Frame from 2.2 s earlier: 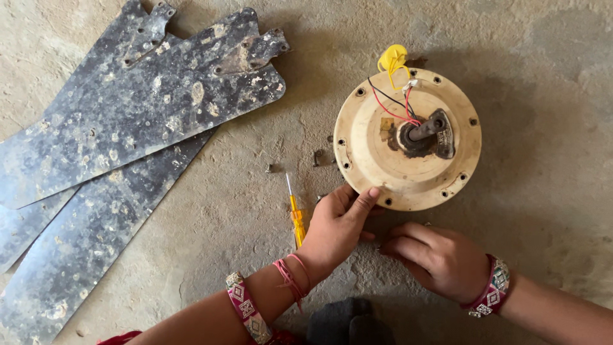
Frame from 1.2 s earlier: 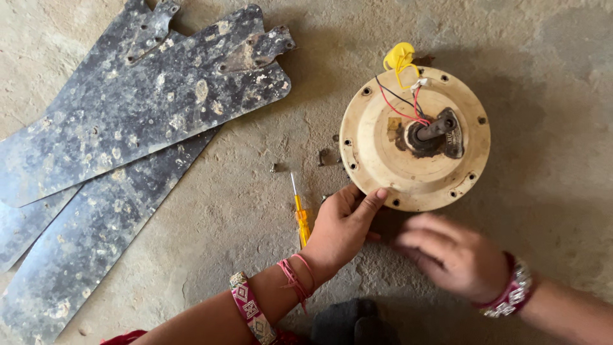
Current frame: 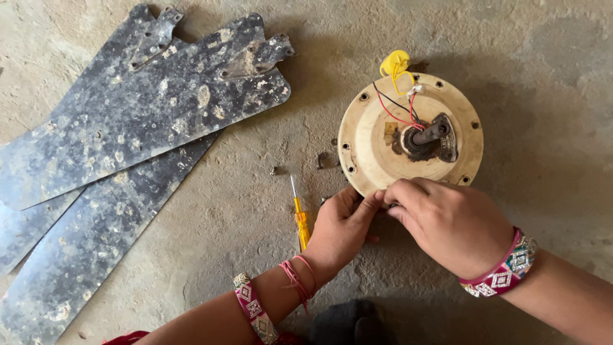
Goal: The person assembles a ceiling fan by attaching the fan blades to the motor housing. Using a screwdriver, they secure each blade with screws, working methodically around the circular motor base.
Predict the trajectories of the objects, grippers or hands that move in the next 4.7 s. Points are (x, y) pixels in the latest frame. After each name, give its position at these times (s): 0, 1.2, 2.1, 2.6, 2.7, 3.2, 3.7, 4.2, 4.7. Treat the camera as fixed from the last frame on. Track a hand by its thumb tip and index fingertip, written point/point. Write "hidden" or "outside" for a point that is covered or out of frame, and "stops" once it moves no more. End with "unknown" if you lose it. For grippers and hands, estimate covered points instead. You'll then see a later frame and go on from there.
cream round fan motor housing: (410, 142) (410, 168) (409, 151) (412, 145) (413, 143) (414, 145) (411, 148) (414, 149) (411, 183)
left hand: (379, 193)/(385, 192) (377, 201)/(382, 204) (380, 180)/(384, 184) (380, 175)/(385, 180) (381, 174)/(386, 179) (383, 176)/(387, 180) (383, 178)/(386, 183) (386, 176)/(389, 180) (356, 104)/(342, 109)
right hand: (392, 215)/(394, 201) (392, 226)/(395, 222) (412, 215)/(401, 204) (410, 212)/(394, 196) (409, 204)/(399, 191) (402, 199)/(408, 186) (414, 201)/(404, 189) (405, 215)/(410, 193) (458, 215)/(469, 175)

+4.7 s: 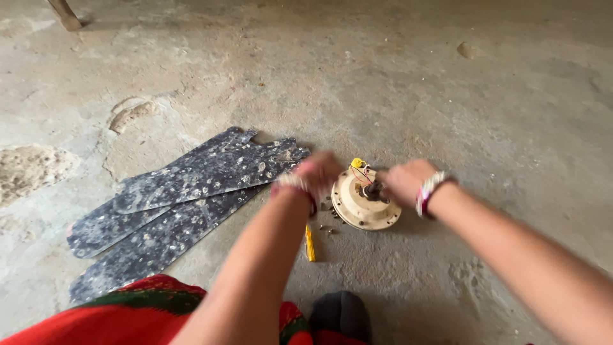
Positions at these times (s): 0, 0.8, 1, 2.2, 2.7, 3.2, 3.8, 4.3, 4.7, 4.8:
yellow-handled screwdriver: (309, 241) (331, 245) (375, 204) (371, 209) (371, 209) (373, 207) (372, 207) (367, 214) stops
left hand: (344, 164)/(337, 170) (325, 191)/(324, 192) (323, 196)/(317, 195) (340, 206)/(341, 214) (347, 210)/(346, 219) (346, 212)/(346, 219) (348, 209)/(347, 214) (347, 214)/(345, 223) stops
right hand: (385, 193)/(387, 183) (340, 254)/(337, 241) (384, 206)/(382, 199) (382, 209)/(379, 201) (379, 207)/(373, 200) (381, 210)/(373, 201) (378, 209)/(373, 200) (373, 208)/(380, 211) (377, 210)/(379, 198) (378, 211)/(380, 205)

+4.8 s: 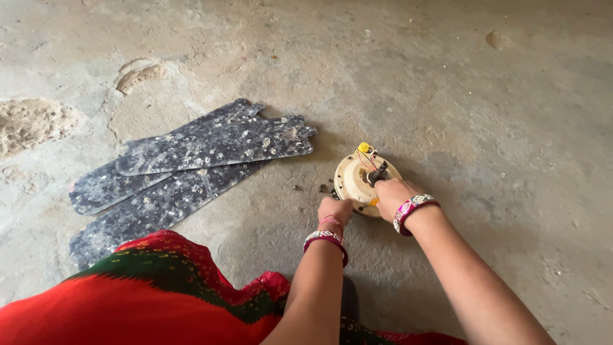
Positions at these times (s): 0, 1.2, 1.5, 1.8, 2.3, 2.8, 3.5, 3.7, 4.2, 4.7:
yellow-handled screwdriver: (374, 202) (374, 204) (373, 199) (369, 196) (366, 199) (366, 201) (364, 198) (361, 197) (364, 196) (370, 188)
left hand: (349, 202)/(347, 213) (345, 203)/(346, 211) (348, 202)/(348, 210) (348, 200)/(347, 210) (350, 198)/(341, 203) (348, 199)/(342, 205) (348, 197)/(346, 206) (346, 195)/(340, 197) (348, 196)/(345, 203) (345, 194)/(338, 197)
right hand: (381, 202)/(384, 196) (376, 205)/(383, 196) (379, 201)/(381, 196) (376, 195)/(374, 193) (369, 196)/(379, 199) (369, 195)/(382, 193) (369, 198)/(375, 197) (369, 194)/(374, 196) (372, 192)/(377, 191) (373, 188)/(378, 191)

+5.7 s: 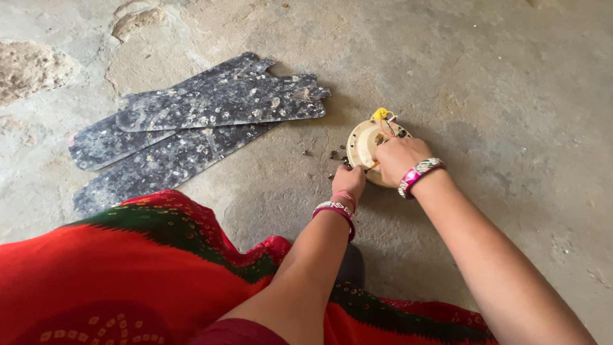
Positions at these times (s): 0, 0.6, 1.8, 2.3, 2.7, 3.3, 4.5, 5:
right hand: (382, 165)/(383, 163) (382, 163)/(388, 163) (382, 174)/(396, 175) (379, 171)/(388, 173) (379, 169)/(389, 172) (382, 161)/(390, 168) (379, 172)/(387, 173) (376, 170)/(382, 173)

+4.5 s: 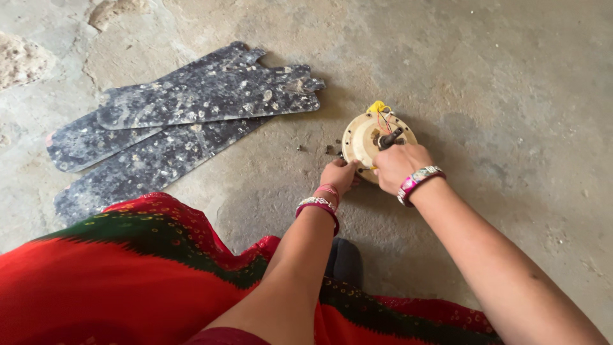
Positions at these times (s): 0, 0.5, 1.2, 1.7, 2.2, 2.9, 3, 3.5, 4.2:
cream round fan motor housing: (379, 148) (379, 145) (378, 152) (380, 153) (379, 152) (378, 151) (376, 155) (391, 150) (400, 153)
yellow-handled screwdriver: (374, 170) (371, 169) (387, 147) (368, 157) (364, 155) (360, 157) (372, 148) (418, 128) (408, 145)
left hand: (356, 160)/(354, 168) (354, 159)/(352, 167) (345, 153)/(339, 157) (357, 162)/(349, 167) (356, 163)/(348, 166) (352, 164)/(345, 165) (351, 165)/(345, 166) (316, 138)/(314, 140) (303, 137)/(303, 136)
right hand: (378, 170)/(386, 171) (375, 168)/(380, 171) (396, 147)/(395, 145) (380, 157)/(371, 155) (378, 156)/(370, 153) (369, 159)/(366, 159) (377, 144)/(373, 145) (407, 138)/(415, 121) (418, 147)/(413, 139)

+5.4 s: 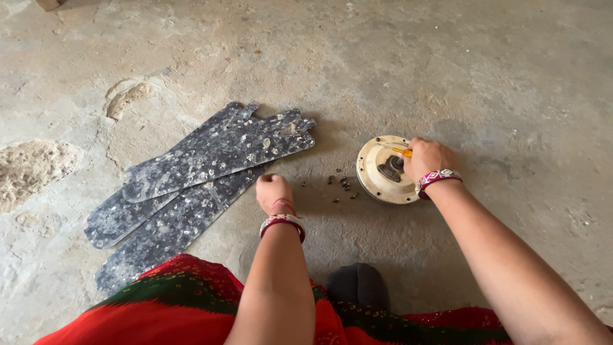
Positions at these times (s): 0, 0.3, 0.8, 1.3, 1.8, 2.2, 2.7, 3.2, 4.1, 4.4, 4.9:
yellow-handled screwdriver: (404, 152) (400, 157) (399, 160) (410, 156) (445, 163) (418, 160) (431, 130) (394, 153) (386, 179) (397, 168) (374, 172)
left hand: (273, 177)/(275, 175) (318, 178)/(323, 169) (326, 187)/(327, 187) (320, 189)/(321, 186) (315, 189)/(315, 184) (355, 170)/(356, 169) (400, 149)/(399, 143) (375, 165)/(373, 164) (348, 174)/(350, 174) (353, 170)/(360, 170) (354, 160)/(363, 164)
right hand: (401, 155)/(410, 150) (402, 160)/(405, 145) (401, 164)/(404, 145) (400, 157)/(411, 141) (436, 161)/(443, 152) (409, 166)/(414, 159) (418, 147)/(423, 144) (382, 164)/(390, 166) (381, 187)/(389, 183) (384, 178)/(388, 177) (367, 182)/(368, 174)

